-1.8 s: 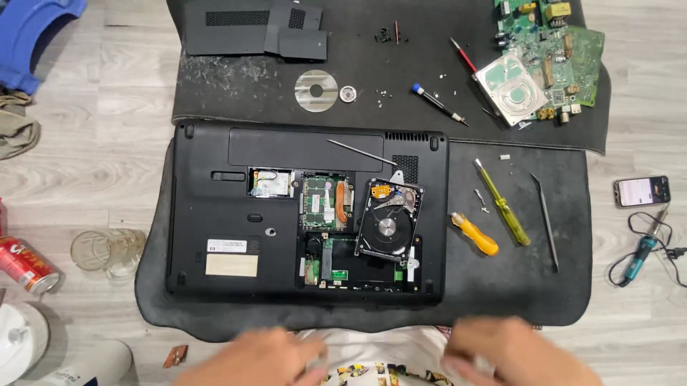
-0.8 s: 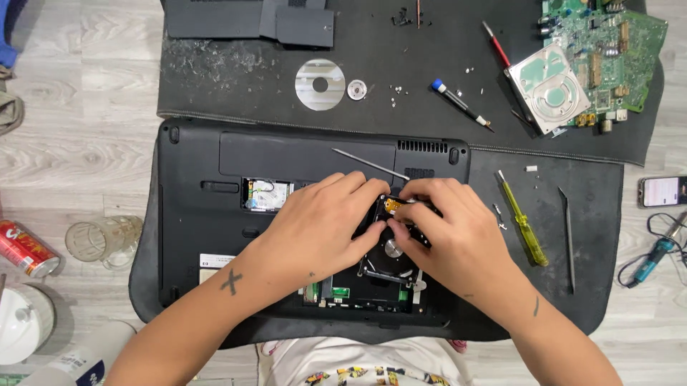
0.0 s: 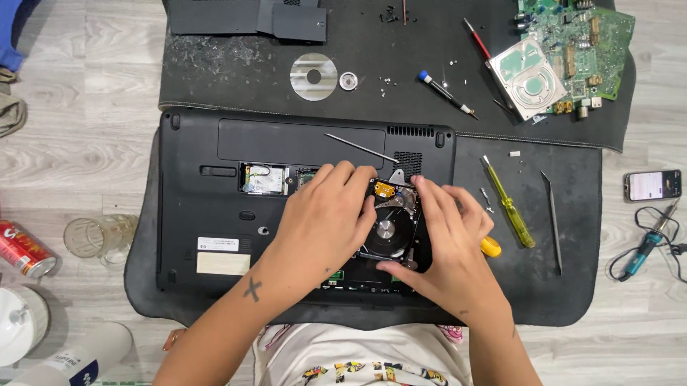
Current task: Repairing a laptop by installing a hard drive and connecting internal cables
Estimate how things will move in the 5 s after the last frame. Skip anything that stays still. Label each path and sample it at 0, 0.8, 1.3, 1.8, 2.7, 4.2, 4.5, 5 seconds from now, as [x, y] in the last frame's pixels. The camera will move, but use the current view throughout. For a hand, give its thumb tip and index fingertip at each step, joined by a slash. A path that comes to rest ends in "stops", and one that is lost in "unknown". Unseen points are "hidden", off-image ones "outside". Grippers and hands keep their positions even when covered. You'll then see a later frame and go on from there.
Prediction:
opened hard drive: [389, 222] [392, 248] [379, 255] [380, 275] [395, 301] [401, 292] [399, 290] [395, 295]
left hand: [366, 198]/[370, 173] [370, 247]/[376, 190] [359, 253]/[359, 201] [357, 268]/[359, 217] [375, 305]/[372, 246] [384, 299]/[382, 240] [386, 302]/[381, 240] [387, 305]/[378, 247]
right hand: [376, 275]/[414, 181] [378, 290]/[445, 203] [372, 308]/[415, 217] [373, 326]/[412, 245] [386, 349]/[439, 276] [389, 337]/[435, 292] [389, 333]/[432, 288] [386, 333]/[429, 292]

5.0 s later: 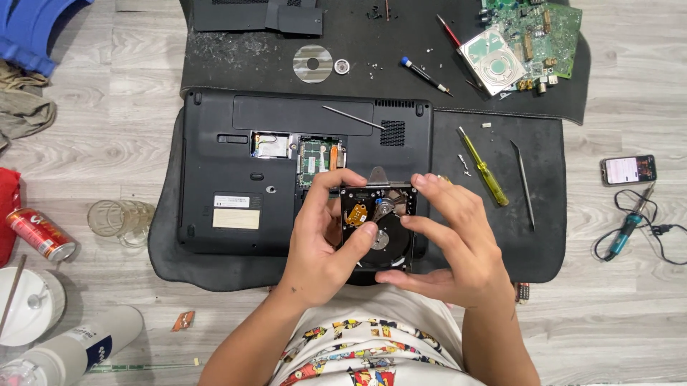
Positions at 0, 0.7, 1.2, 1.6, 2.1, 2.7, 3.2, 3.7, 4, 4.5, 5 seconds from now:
opened hard drive: [378, 229] [366, 231] [365, 223] [367, 203] [383, 166] [383, 141] [411, 133] stops
screwdriver with orange-yellow handle: [452, 184] [452, 184] [452, 184] [452, 184] [452, 184] [452, 184] [452, 184] [490, 142] [493, 146] [530, 153] [547, 151]
left hand: [370, 234]/[361, 182] [369, 217]/[353, 193] [364, 210]/[351, 186] [362, 205]/[357, 172] [382, 183]/[373, 139] [377, 169]/[369, 127] [366, 168]/[367, 129] [347, 143]/[346, 112] [342, 133]/[339, 109] [430, 191]/[434, 182] [468, 181]/[464, 186]
right hand: [372, 270]/[406, 223] [365, 264]/[389, 224] [363, 265]/[384, 213] [366, 260]/[401, 195] [379, 228]/[411, 160] [389, 214]/[410, 153] [456, 189]/[466, 170] [450, 193]/[459, 182] [458, 201]/[464, 185] [488, 210]/[495, 188] [494, 204]/[489, 187]

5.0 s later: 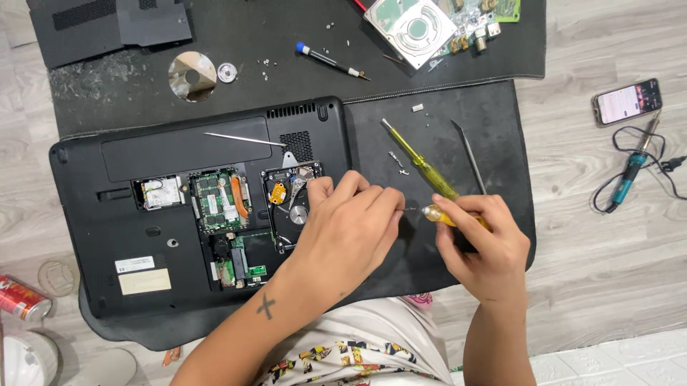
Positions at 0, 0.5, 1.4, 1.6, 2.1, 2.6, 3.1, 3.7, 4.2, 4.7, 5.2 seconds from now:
screwdriver with orange-yellow handle: [447, 217] [441, 213] [411, 196] [411, 204] [431, 202] [440, 204] [438, 207] [402, 249] [372, 269] [368, 263] [358, 263]
left hand: [399, 206]/[395, 212] [404, 211]/[404, 208] [381, 199]/[385, 192] [390, 208]/[389, 202] [400, 166]/[399, 141] [410, 91]/[415, 94] [417, 100]/[420, 94] [318, 226]/[295, 201] [301, 248]/[274, 224] stops
right hand: [444, 214]/[433, 201] [442, 224]/[432, 200] [408, 207]/[402, 185] [407, 215]/[402, 193] [419, 211]/[428, 193] [428, 214]/[440, 196] [428, 217]/[437, 199] [382, 254]/[373, 226] [356, 278]/[327, 248] [353, 267]/[328, 245] [345, 264]/[319, 243]

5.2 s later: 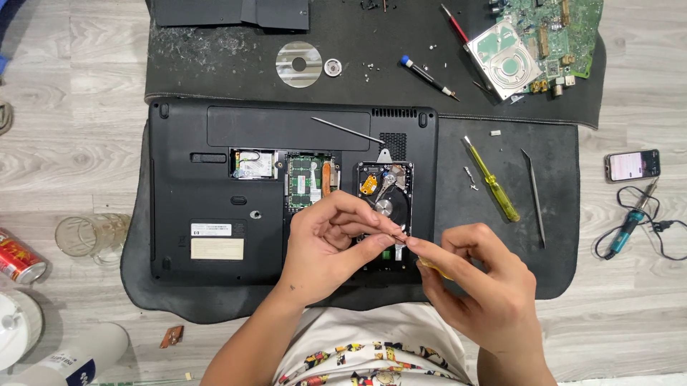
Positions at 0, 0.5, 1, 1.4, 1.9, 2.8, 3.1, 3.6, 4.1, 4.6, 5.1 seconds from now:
screwdriver with orange-yellow handle: [435, 268] [436, 266] [436, 259] [420, 255] [417, 245] [437, 269] [436, 276] [445, 224] [452, 194] [475, 229] [466, 263]
tiny screw-like part: [400, 235] [402, 234] [402, 235] hidden hidden [397, 254] [394, 242] [402, 205] [412, 192] [427, 224] [420, 251]
left hand: [383, 246]/[368, 224] [383, 245]/[369, 226] [382, 250]/[366, 229] [383, 255]/[364, 237] [384, 265]/[364, 247] [386, 263]/[387, 252] [382, 254]/[384, 242] [382, 225]/[376, 195] [395, 243]/[383, 179] [378, 240]/[400, 178] [411, 258]/[421, 248]
right hand: [424, 267]/[414, 243] [425, 269]/[417, 243] [424, 268]/[416, 243] [419, 265]/[411, 248] [411, 271]/[412, 261] [408, 265]/[408, 254] [400, 255]/[402, 247] [411, 217]/[408, 204] [422, 203]/[420, 188] [435, 236]/[440, 226] [424, 260]/[426, 256]

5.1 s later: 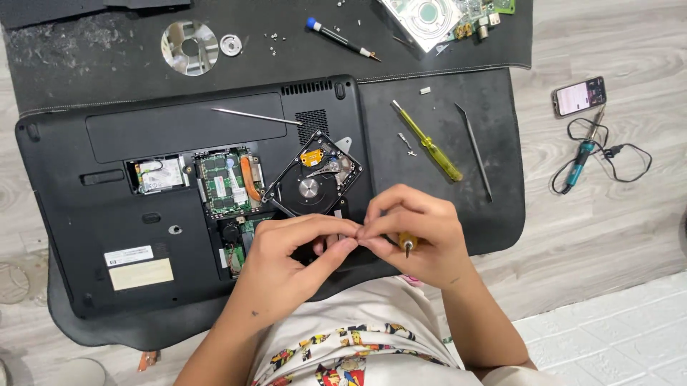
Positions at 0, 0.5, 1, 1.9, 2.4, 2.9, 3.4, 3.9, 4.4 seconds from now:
screwdriver with orange-yellow handle: [407, 240] [409, 258] [400, 270] [375, 189] [379, 190] [420, 177] [410, 190] [420, 200] [420, 199]
tiny screw-like part: [357, 237] [352, 242] [350, 249] hidden hidden hidden hidden hidden hidden
left hand: [346, 247]/[356, 234] [341, 259]/[347, 248] [340, 258]/[341, 252] [327, 225]/[316, 194] [326, 225]/[317, 194] [332, 217]/[321, 193] [330, 198]/[326, 189] [337, 196]/[333, 190] [319, 196]/[314, 191]
right hand: [365, 243]/[365, 240] [360, 256]/[356, 250] [357, 256]/[358, 251] [364, 195]/[351, 184] [366, 192]/[354, 181] [410, 189]/[413, 149] [410, 198]/[420, 184] [408, 207]/[414, 179] [403, 217]/[406, 171]

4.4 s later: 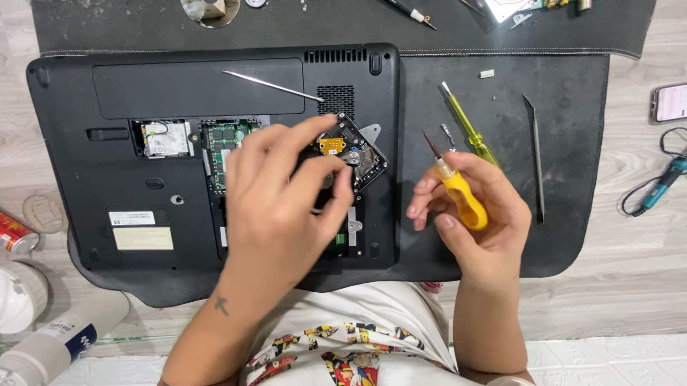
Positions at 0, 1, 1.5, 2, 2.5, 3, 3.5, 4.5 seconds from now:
screwdriver with orange-yellow handle: [462, 195] [483, 216] [457, 168] [417, 152] [407, 152] [395, 152] [380, 151] [380, 151]
tiny screw-like part: hidden [355, 196] [299, 155] [267, 165] [268, 171] [266, 172] [298, 206] [320, 209]
left hand: [340, 173]/[334, 166] [352, 193]/[347, 188] [292, 163]/[291, 153] [266, 172]/[261, 169] [267, 180]/[257, 171] [265, 180]/[257, 173] [292, 209]/[282, 207] [315, 213]/[303, 203]
right hand: [436, 212]/[452, 158] [461, 229]/[453, 196] [421, 176]/[429, 142] [407, 167]/[400, 129] [329, 159]/[318, 153] [319, 163]/[299, 150] [345, 218]/[338, 207] [339, 215]/[334, 220]

